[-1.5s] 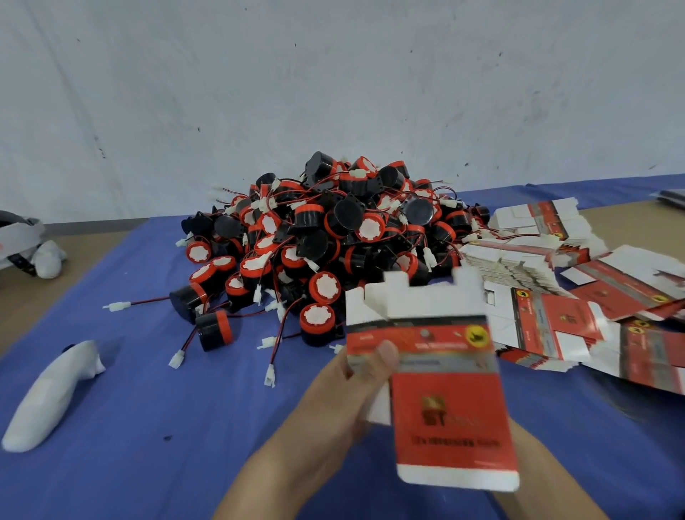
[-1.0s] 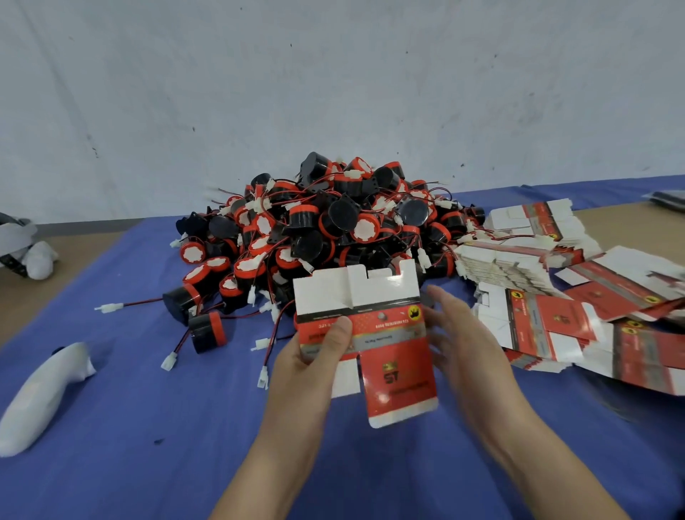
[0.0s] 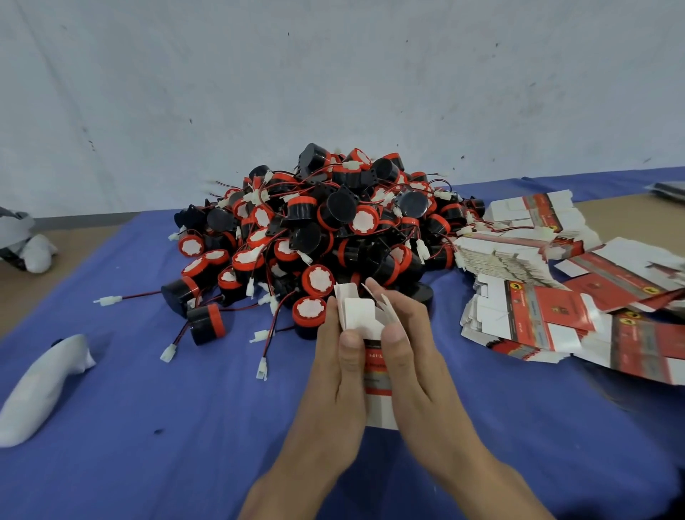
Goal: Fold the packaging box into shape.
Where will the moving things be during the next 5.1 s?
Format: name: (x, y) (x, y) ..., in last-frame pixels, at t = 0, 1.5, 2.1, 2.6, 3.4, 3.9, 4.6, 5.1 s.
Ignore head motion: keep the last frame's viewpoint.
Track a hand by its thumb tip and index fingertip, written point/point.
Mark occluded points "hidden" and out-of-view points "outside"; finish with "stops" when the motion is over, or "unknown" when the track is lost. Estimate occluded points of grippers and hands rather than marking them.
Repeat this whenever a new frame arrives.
red and white packaging box: (368, 348) (372, 368) (383, 349) (382, 354) (373, 364) (377, 357) (352, 347) (371, 352)
left hand: (356, 335)/(347, 289) (352, 369)/(363, 334) (336, 311)/(382, 314) (365, 320)/(378, 312) (376, 340)/(374, 320) (365, 334)/(379, 320) (361, 328)/(373, 320) (403, 359)/(409, 362)
right hand: (387, 325)/(372, 283) (366, 366)/(353, 310) (389, 348)/(375, 308) (381, 361)/(373, 310) (353, 377)/(361, 304) (369, 355)/(370, 294) (380, 336)/(368, 295) (384, 330)/(361, 331)

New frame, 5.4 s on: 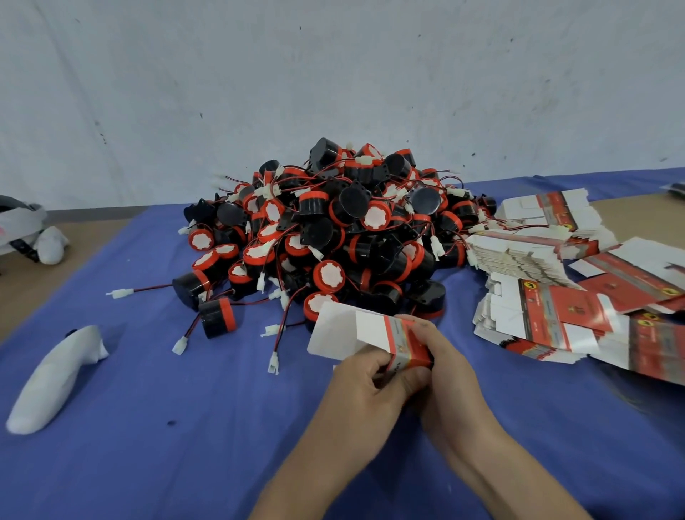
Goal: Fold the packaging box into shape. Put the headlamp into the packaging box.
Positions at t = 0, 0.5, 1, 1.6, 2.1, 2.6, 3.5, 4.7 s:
red and white packaging box: (391, 343) (373, 339) (353, 331) (358, 334) (383, 349) (381, 356) stops
black and red headlamp with wire: (217, 316) (217, 316) (217, 316) (217, 316) (217, 316) (209, 317) (262, 312) (355, 322)
left hand: (425, 366)/(434, 363) (389, 371)/(406, 354) (371, 356)/(383, 336) (369, 419)/(391, 378) (277, 307)/(286, 293) (224, 314)/(209, 330) (238, 286)/(274, 279) (365, 318)/(369, 288)
right hand: (408, 326)/(385, 323) (397, 323)/(365, 329) (382, 333)/(357, 339) (367, 345)/(373, 315) (398, 338)/(393, 320) (414, 322)/(411, 292) (443, 282)/(416, 278) (358, 344)/(355, 298)

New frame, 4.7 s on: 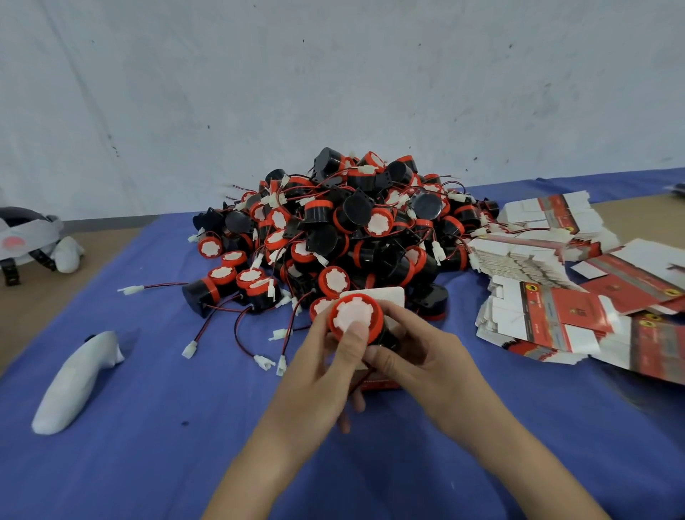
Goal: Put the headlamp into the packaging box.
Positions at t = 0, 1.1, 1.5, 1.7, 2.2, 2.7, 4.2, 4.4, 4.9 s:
red and white packaging box: (383, 370) (383, 370) (383, 370) (383, 370) (383, 370) (383, 370) (376, 366) (372, 374) (366, 385)
black and red headlamp with wire: (358, 324) (382, 336) (396, 352) (400, 358) (393, 350) (375, 323) (363, 334) (365, 342) (373, 362)
left hand: (367, 320)/(371, 293) (382, 363)/(357, 340) (388, 374)/(365, 358) (405, 392)/(395, 333) (414, 384)/(388, 333) (373, 353)/(364, 313) (344, 345)/(364, 313) (327, 366)/(362, 329) (352, 360)/(374, 333)
right hand: (361, 345)/(358, 302) (390, 354)/(371, 318) (416, 338)/(382, 341) (421, 327)/(381, 354) (415, 306)/(370, 342) (418, 295)/(362, 304) (380, 377)/(380, 317) (379, 382)/(377, 315) (373, 395)/(368, 334)

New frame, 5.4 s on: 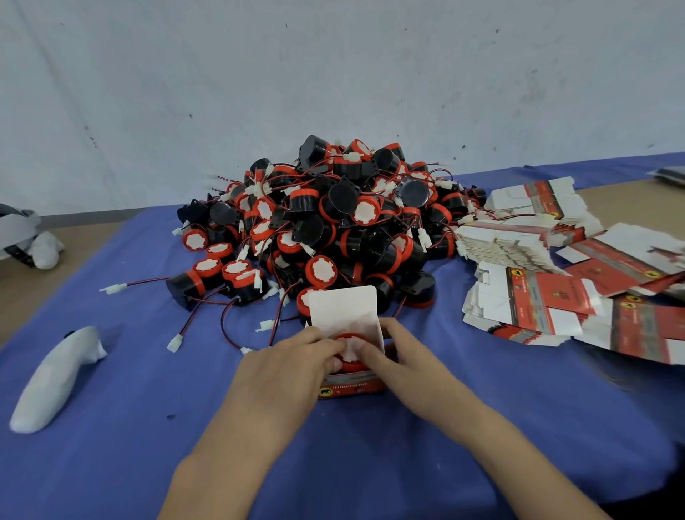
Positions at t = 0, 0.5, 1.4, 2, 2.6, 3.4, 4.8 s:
black and red headlamp with wire: (351, 353) (344, 356) (344, 356) (344, 355) (342, 355) (342, 356) (351, 374)
left hand: (336, 347)/(351, 329) (324, 345)/(331, 323) (322, 340)/(327, 331) (321, 342)/(333, 336) (306, 344)/(315, 344) (308, 351)/(317, 348) (321, 335)/(324, 328)
right hand: (353, 339)/(354, 329) (346, 343)/(356, 335) (349, 344)/(356, 332) (349, 342)/(355, 330) (343, 343)/(354, 334) (343, 342)/(355, 335) (371, 331)/(355, 323)

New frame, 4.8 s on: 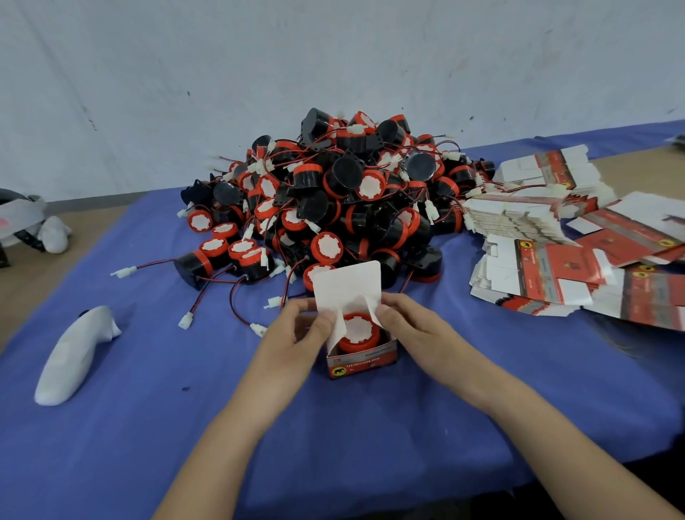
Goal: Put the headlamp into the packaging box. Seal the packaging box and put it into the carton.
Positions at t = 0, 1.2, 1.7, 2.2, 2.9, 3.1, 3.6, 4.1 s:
left hand: (329, 309)/(332, 302) (331, 326)/(349, 319) (325, 329)/(358, 325) (347, 344)/(364, 330) (355, 308)/(361, 313) (372, 302)/(378, 316) (343, 302)/(350, 315) (347, 320)/(353, 315)
right hand: (378, 304)/(363, 296) (364, 326)/(370, 317) (376, 368)/(371, 329) (374, 366)/(373, 337) (372, 367)/(373, 337) (374, 365)/(371, 337) (374, 364)/(374, 333) (368, 377)/(368, 330)

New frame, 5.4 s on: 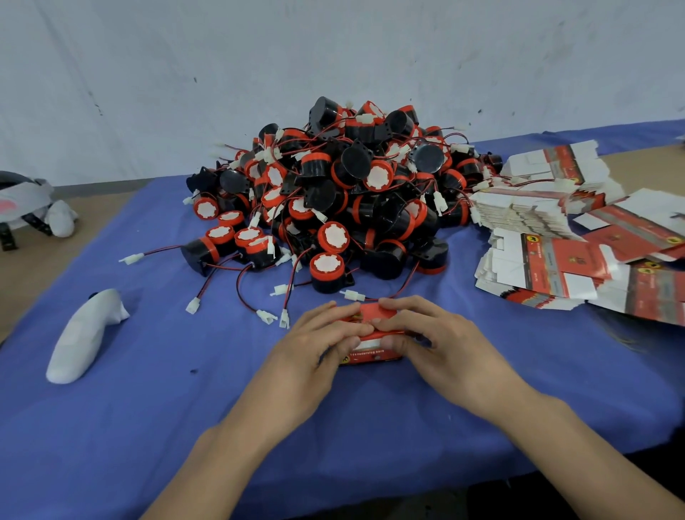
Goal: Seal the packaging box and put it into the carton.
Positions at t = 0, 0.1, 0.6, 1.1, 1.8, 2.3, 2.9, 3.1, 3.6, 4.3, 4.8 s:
left hand: (357, 339)/(375, 328) (346, 341)/(376, 326) (360, 351)/(369, 317) (356, 346)/(368, 308) (352, 332)/(363, 320) (351, 343)/(364, 321) (350, 347)/(349, 337) (348, 348)/(350, 339) (353, 350)/(353, 340) (368, 346)/(374, 334) (370, 347)/(368, 343)
right hand: (383, 340)/(373, 330) (385, 338)/(373, 330) (385, 350)/(371, 325) (393, 336)/(370, 313) (389, 329)/(369, 313) (394, 337)/(367, 315) (392, 345)/(366, 332) (390, 345)/(367, 332) (391, 343)/(369, 333) (381, 342)/(385, 343) (380, 338)/(384, 339)

